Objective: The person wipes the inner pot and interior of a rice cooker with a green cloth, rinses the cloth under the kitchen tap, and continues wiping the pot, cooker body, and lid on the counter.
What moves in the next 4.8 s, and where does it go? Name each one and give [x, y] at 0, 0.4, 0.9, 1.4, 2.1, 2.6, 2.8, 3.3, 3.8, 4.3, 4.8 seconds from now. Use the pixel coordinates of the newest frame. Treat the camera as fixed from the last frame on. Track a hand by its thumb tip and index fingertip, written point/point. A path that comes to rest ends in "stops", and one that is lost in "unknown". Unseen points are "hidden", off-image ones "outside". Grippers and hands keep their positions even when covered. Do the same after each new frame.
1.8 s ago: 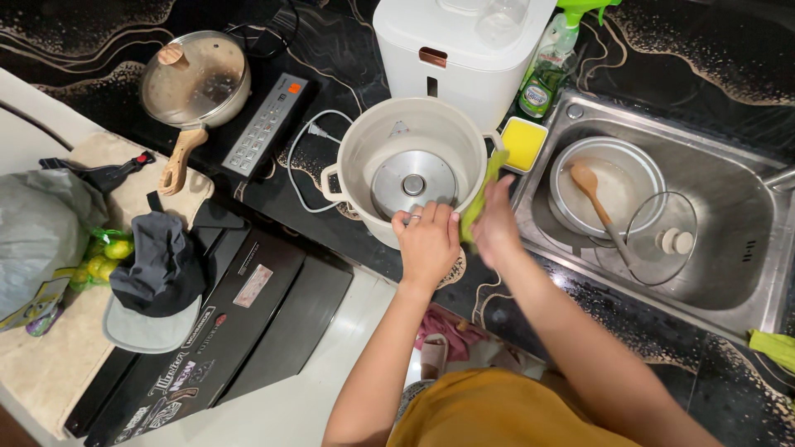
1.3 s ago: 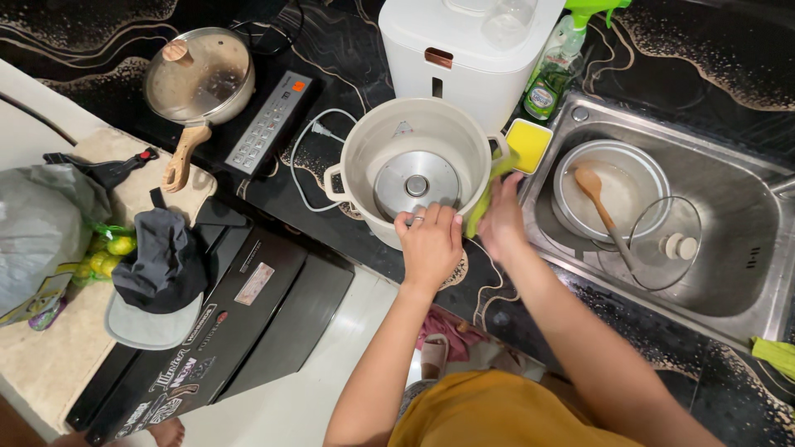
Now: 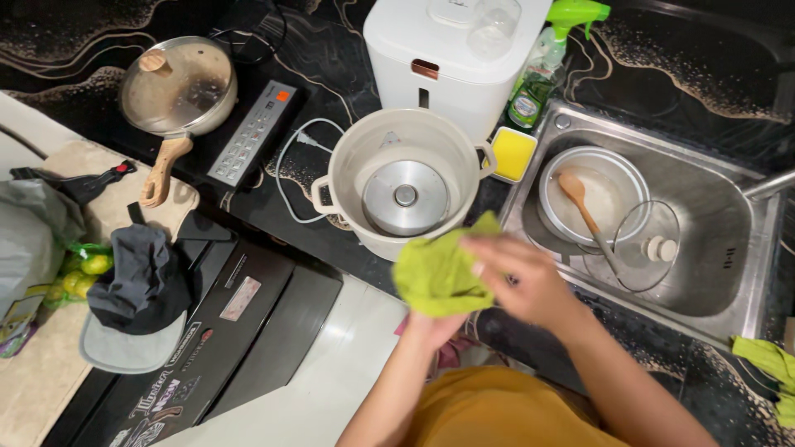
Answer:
green wiping cloth: [442, 269] [401, 273] [370, 246] [365, 239] [389, 252] [462, 256] [478, 259] [515, 245] [492, 229] [475, 253] [484, 239]
cream rice cooker body: [404, 183] [410, 182] [409, 182] [409, 180] [412, 181] [414, 181] [414, 181] [419, 184] [419, 188] [406, 186] [398, 186]
left hand: [434, 266]/[460, 252] [401, 266]/[367, 249] [359, 244]/[361, 227] [371, 242]/[354, 229] [375, 244]/[372, 227] [477, 280]/[477, 261] [495, 268]/[486, 250] [490, 212]/[475, 205] [459, 254]/[450, 241] [446, 254]/[460, 212] [443, 242]/[437, 235]
right hand: [476, 269]/[461, 246] [422, 254]/[413, 232] [416, 255]/[409, 240] [418, 256]/[409, 236] [419, 255]/[409, 235] [492, 275]/[475, 266] [506, 275]/[480, 268] [510, 258]/[500, 238] [520, 215]/[486, 204] [480, 230]/[463, 226] [505, 233]/[481, 227]

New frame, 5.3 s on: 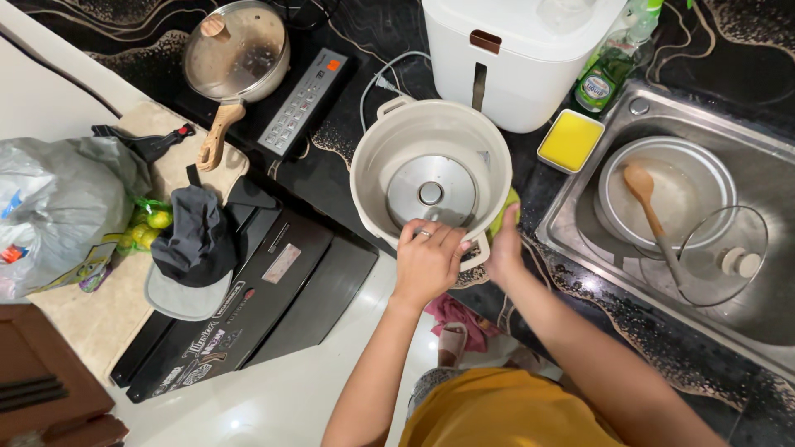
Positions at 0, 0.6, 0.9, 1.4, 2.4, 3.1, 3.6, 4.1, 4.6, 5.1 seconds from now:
green wiping cloth: [504, 212] [500, 215] [496, 171] [502, 219] [422, 278] [387, 253] [380, 253] [375, 254] [383, 248] [378, 256]
cream rice cooker body: [430, 175] [428, 178] [419, 179] [424, 167] [412, 174] stops
left hand: [465, 242]/[460, 234] [463, 242]/[459, 235] [464, 237]/[453, 236] [475, 220]/[463, 222] [391, 264]/[399, 256] [380, 248]/[389, 240] [373, 243]/[381, 236] stops
right hand: [517, 204]/[484, 200] [515, 188]/[491, 182] [513, 173]/[481, 171] [507, 210]/[481, 208] [495, 248]/[497, 244] [498, 290]/[513, 245] [571, 270]/[638, 180] [631, 259]/[680, 186] [637, 247]/[668, 177] [598, 258]/[612, 165]

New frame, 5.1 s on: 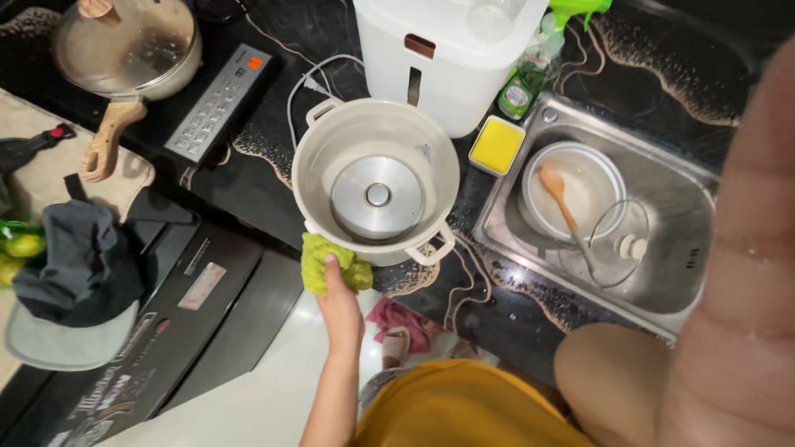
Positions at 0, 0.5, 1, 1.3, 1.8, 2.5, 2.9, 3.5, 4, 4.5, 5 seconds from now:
green wiping cloth: [333, 264] [300, 232] [300, 225] [308, 222] [297, 190] [294, 174] [310, 201] [314, 215] [387, 263] [492, 222] [390, 146]
cream rice cooker body: [376, 180] [376, 180] [380, 177] [380, 177] [382, 172] [385, 176] [389, 170] [391, 174] [387, 163] [387, 163] [400, 167]
left hand: [329, 256]/[332, 245] [320, 234]/[315, 218] [314, 230]/[322, 213] [282, 207]/[311, 192] [301, 199]/[312, 186] [289, 181]/[308, 173] [307, 192]/[324, 183] [312, 208]/[330, 205] [404, 275]/[407, 255] [401, 226]/[384, 206] [331, 161]/[306, 139]
right hand: [606, 255]/[614, 159] [462, 251]/[472, 176] [400, 283]/[404, 256] [408, 271]/[408, 250] [408, 271]/[411, 248] [413, 272]/[414, 251] [416, 266]/[417, 247] [418, 272]/[420, 251] [455, 256]/[448, 237] [526, 195]/[494, 189] [402, 169]/[406, 170]

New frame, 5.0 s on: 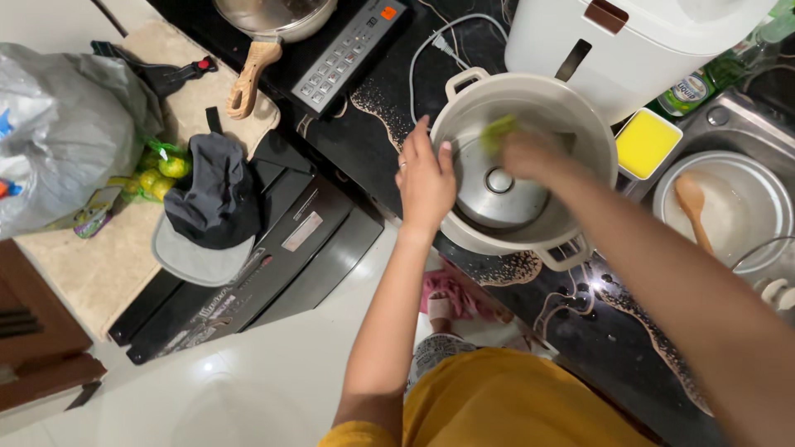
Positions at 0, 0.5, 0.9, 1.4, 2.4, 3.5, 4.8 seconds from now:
green wiping cloth: [499, 133] [489, 170] [533, 185] [479, 188] [507, 124] [466, 139] [684, 160]
left hand: [448, 144]/[426, 116] [434, 154]/[419, 112] [432, 152]/[419, 114] [433, 154]/[419, 113] [433, 143]/[415, 118] [438, 143]/[422, 118] [502, 181]/[499, 157]
right hand: [507, 160]/[511, 162] [510, 157]/[500, 157] [506, 199]/[522, 202] [481, 170]/[482, 174] [522, 99]/[513, 98] [457, 144]/[453, 127] [760, 171]/[721, 136]

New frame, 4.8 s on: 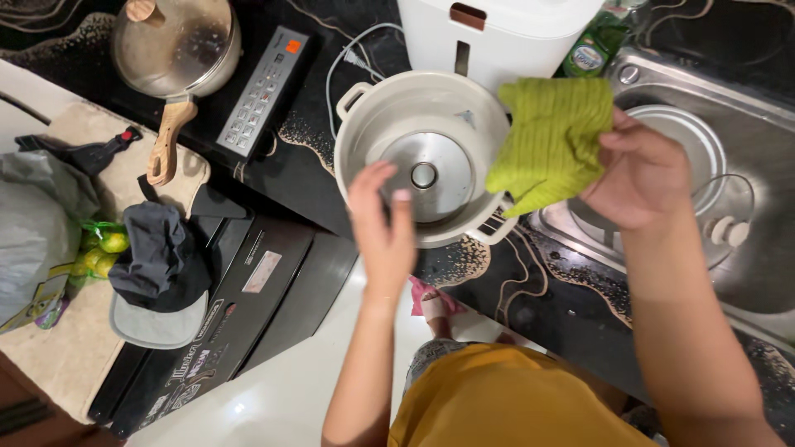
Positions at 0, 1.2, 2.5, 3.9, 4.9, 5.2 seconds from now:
green wiping cloth: [553, 139] [722, 203] [728, 206] [700, 226] [699, 207] [703, 209]
left hand: [399, 195]/[391, 173] [753, 180]/[738, 171] [737, 193]/[720, 187] [717, 187]/[712, 206] [683, 180]/[697, 196] [697, 195]/[697, 202]
right hand: [615, 136]/[577, 111] outside [764, 184]/[747, 186] [762, 196]/[743, 201] [748, 189]/[735, 193] [741, 193]/[747, 203]

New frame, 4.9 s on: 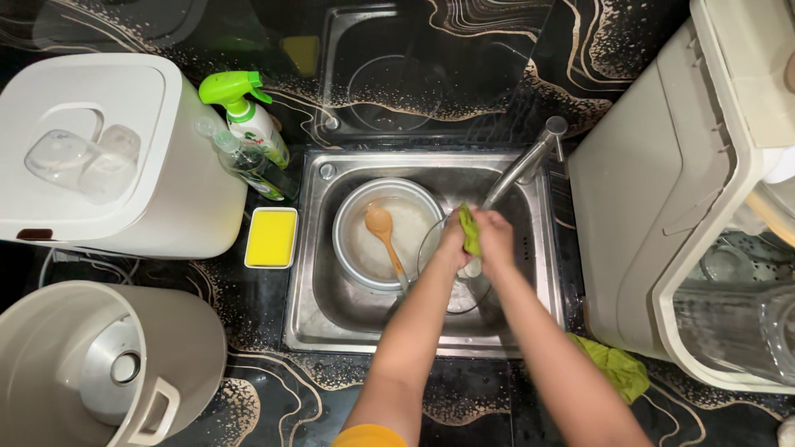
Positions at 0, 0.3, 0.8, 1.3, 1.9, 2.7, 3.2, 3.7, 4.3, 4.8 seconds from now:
green wiping cloth: [468, 231] [474, 230] [488, 231] [472, 213] [473, 212] [443, 230] [404, 243] [407, 259] [399, 252] [398, 258]
left hand: [455, 212]/[473, 218] [467, 220]/[475, 222] [474, 232]/[474, 212] [455, 200]/[476, 207] [453, 183]/[475, 186] [454, 231]/[460, 227] [392, 196]/[404, 215] [414, 210]/[419, 230] [383, 198]/[387, 233] [391, 205]/[403, 225]
right hand: [477, 210]/[474, 215] [484, 210]/[493, 215] [503, 217]/[507, 209] [477, 227]/[478, 218] [543, 164]/[542, 150] [436, 246]/[427, 224] [401, 257]/[399, 253] [399, 258]/[393, 247] [395, 260]/[395, 261] [397, 266]/[400, 263]

